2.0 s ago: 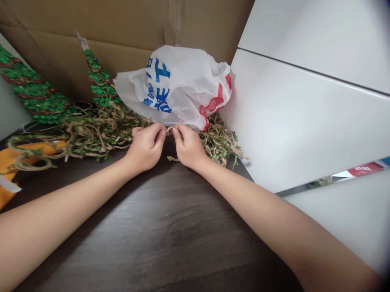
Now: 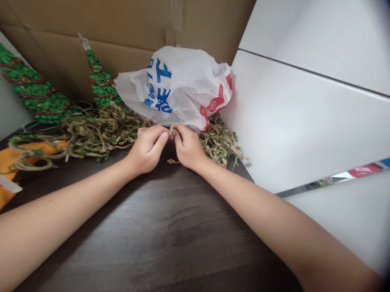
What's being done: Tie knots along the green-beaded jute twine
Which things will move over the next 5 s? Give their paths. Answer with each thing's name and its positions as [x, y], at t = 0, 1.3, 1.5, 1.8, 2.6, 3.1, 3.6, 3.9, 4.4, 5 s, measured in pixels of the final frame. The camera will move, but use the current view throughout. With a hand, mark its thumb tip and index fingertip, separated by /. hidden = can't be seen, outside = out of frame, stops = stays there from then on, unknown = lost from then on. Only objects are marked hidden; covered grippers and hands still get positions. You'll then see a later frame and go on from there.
left hand: [168, 133]/[170, 141] [164, 130]/[161, 128] [165, 130]/[161, 130] [169, 133]/[165, 134] [164, 133]/[167, 132] [167, 135]/[173, 137] [168, 138]/[170, 139] [165, 134]/[167, 134] [162, 131]/[163, 132] [165, 133]/[167, 134]
right hand: [173, 130]/[170, 138] [170, 130]/[168, 133] [172, 132]/[168, 135] [171, 133]/[168, 134] [165, 134]/[162, 129] [168, 132]/[170, 133] [171, 136]/[166, 134] [169, 132]/[165, 131] [173, 127]/[170, 128] [170, 136]/[165, 132]

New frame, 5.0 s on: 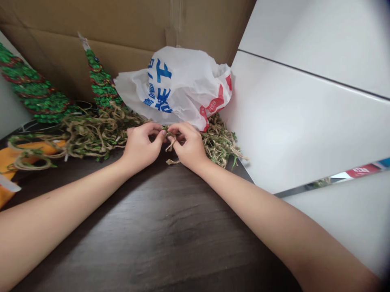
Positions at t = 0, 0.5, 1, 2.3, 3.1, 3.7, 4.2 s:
left hand: [164, 133]/[167, 134] [161, 131]/[163, 133] [165, 134]/[168, 134] [168, 136]/[171, 137] [159, 128]/[158, 128] [163, 132]/[163, 135] [164, 133]/[165, 135]
right hand: [170, 136]/[165, 132] [169, 134]/[165, 133] [168, 133]/[161, 132] [169, 137]/[165, 135] [168, 127]/[175, 132] [172, 141]/[157, 115] [168, 141]/[158, 129]

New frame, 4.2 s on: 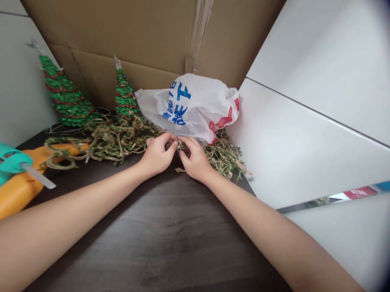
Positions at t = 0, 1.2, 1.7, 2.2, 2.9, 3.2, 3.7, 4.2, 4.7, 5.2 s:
left hand: [177, 143]/[178, 145] [175, 140]/[174, 143] [177, 141]/[180, 142] [176, 141]/[184, 138] [184, 144]/[183, 143] [181, 144]/[181, 145] [183, 148]/[184, 147] [183, 147]/[183, 147] [187, 149]/[182, 144] [179, 147]/[178, 147]
right hand: [180, 150]/[172, 139] [183, 139]/[182, 151] [190, 134]/[189, 146] [197, 133]/[193, 144] [187, 139]/[186, 147] [188, 138]/[188, 147] [188, 139]/[189, 149] [190, 136]/[190, 146] [184, 138]/[185, 150] [187, 136]/[186, 147]

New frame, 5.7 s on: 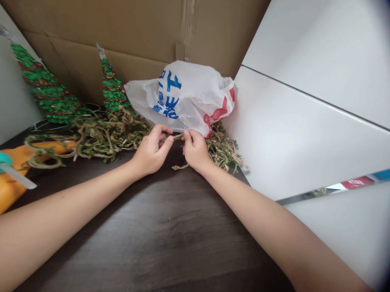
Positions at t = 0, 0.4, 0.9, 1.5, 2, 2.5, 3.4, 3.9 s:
green-beaded jute twine: [177, 137] [178, 137] [180, 135] [190, 125] [220, 110] [216, 138] [177, 142] [185, 138]
left hand: [173, 140]/[171, 136] [168, 141]/[173, 134] [172, 140]/[173, 132] [176, 142]/[179, 139] [180, 144]/[180, 146] [180, 148]/[180, 142] [175, 144]/[175, 148] [173, 140]/[173, 143]
right hand: [183, 128]/[183, 141] [186, 127]/[185, 139] [189, 126]/[187, 139] [225, 87]/[221, 104] outside/[364, 52] unknown

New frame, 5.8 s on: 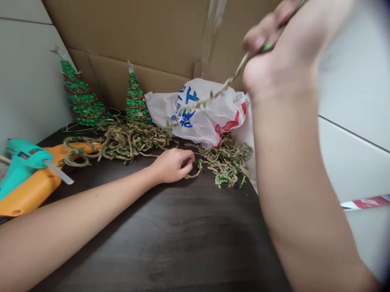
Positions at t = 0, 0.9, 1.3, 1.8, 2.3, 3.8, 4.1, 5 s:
green-beaded jute twine: [210, 97] [194, 141] [191, 142] [189, 141] stops
left hand: [189, 163]/[191, 166] [188, 144]/[187, 146] [188, 146]/[188, 144] [186, 145]/[186, 140] [184, 148]/[185, 150] [186, 148]/[186, 148] [188, 144]/[188, 146] [189, 146]/[189, 144]
right hand: [317, 6]/outside [190, 146]/[195, 135] [189, 144]/[193, 141] [187, 144]/[188, 146] [187, 145]/[188, 149] [188, 145]/[188, 147] [186, 149]/[189, 150] [188, 145]/[189, 145]

